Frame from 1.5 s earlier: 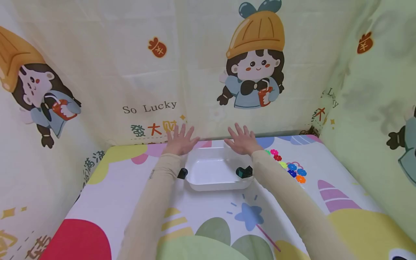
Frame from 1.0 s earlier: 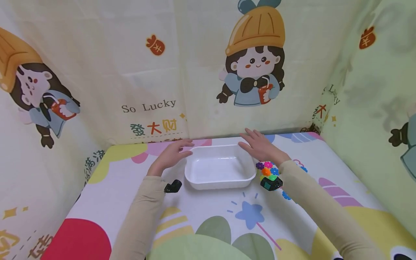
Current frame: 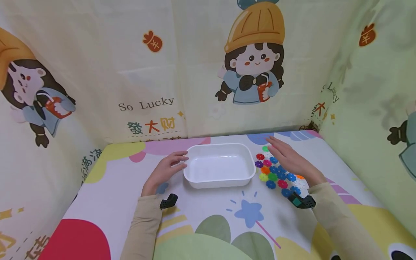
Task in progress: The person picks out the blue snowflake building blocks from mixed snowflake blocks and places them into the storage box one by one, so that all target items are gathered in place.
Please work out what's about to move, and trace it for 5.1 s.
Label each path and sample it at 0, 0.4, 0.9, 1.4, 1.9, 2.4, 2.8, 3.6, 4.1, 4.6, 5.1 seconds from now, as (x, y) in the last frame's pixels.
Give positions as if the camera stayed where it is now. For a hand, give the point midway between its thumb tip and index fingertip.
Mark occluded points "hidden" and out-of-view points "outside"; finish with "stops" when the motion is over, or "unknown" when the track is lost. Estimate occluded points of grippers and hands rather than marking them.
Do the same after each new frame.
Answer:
right hand: (268, 145) (276, 147) (283, 154) (287, 164) (292, 178) (296, 190) (296, 193) (297, 193) (296, 194) stops

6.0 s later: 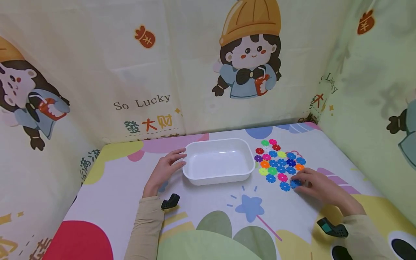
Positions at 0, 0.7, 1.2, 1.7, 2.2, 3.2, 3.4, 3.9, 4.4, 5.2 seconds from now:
blue snowflake block: (294, 183) (283, 168) (271, 155) (258, 149) (247, 144) (211, 146) (206, 149) (200, 156) (198, 158) (196, 160)
right hand: (295, 189) (285, 172) (271, 159) (258, 152) (246, 148) (209, 148) (204, 152) (198, 158) (197, 160) (194, 161)

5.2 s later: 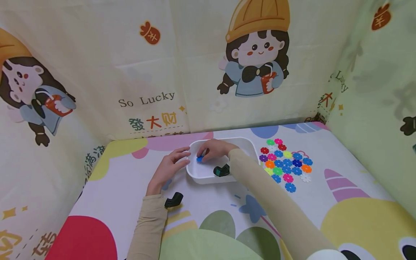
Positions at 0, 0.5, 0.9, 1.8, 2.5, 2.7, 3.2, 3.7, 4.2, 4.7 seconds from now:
right hand: (198, 160) (197, 161) (197, 160) (197, 161) (198, 160) (198, 160) (198, 160) (199, 159) (205, 155) (215, 151)

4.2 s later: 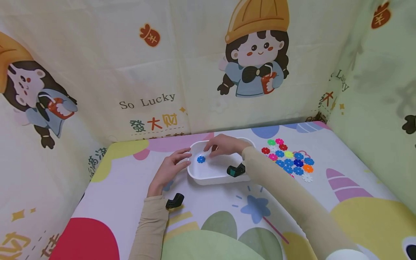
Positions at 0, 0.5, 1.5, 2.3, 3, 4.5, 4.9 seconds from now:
right hand: (206, 155) (215, 151) (262, 151) (289, 181) (292, 191) (288, 195) (288, 196)

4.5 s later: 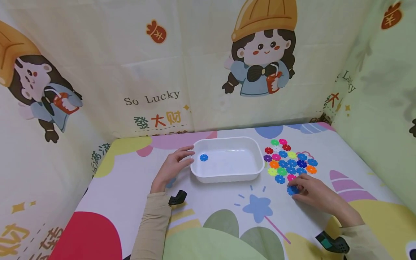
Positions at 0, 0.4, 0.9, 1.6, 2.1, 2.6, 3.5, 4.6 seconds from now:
blue snowflake block: (292, 190) (291, 192) (289, 185) (278, 166) (263, 153) (247, 143) (227, 141) (216, 150)
right hand: (292, 196) (291, 197) (290, 189) (278, 171) (263, 158) (247, 146) (225, 144) (215, 153)

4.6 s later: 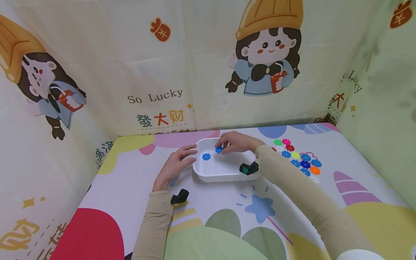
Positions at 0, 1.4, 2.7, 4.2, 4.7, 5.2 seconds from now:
right hand: (217, 152) (214, 157) (215, 158) (216, 155) (227, 148) (247, 141)

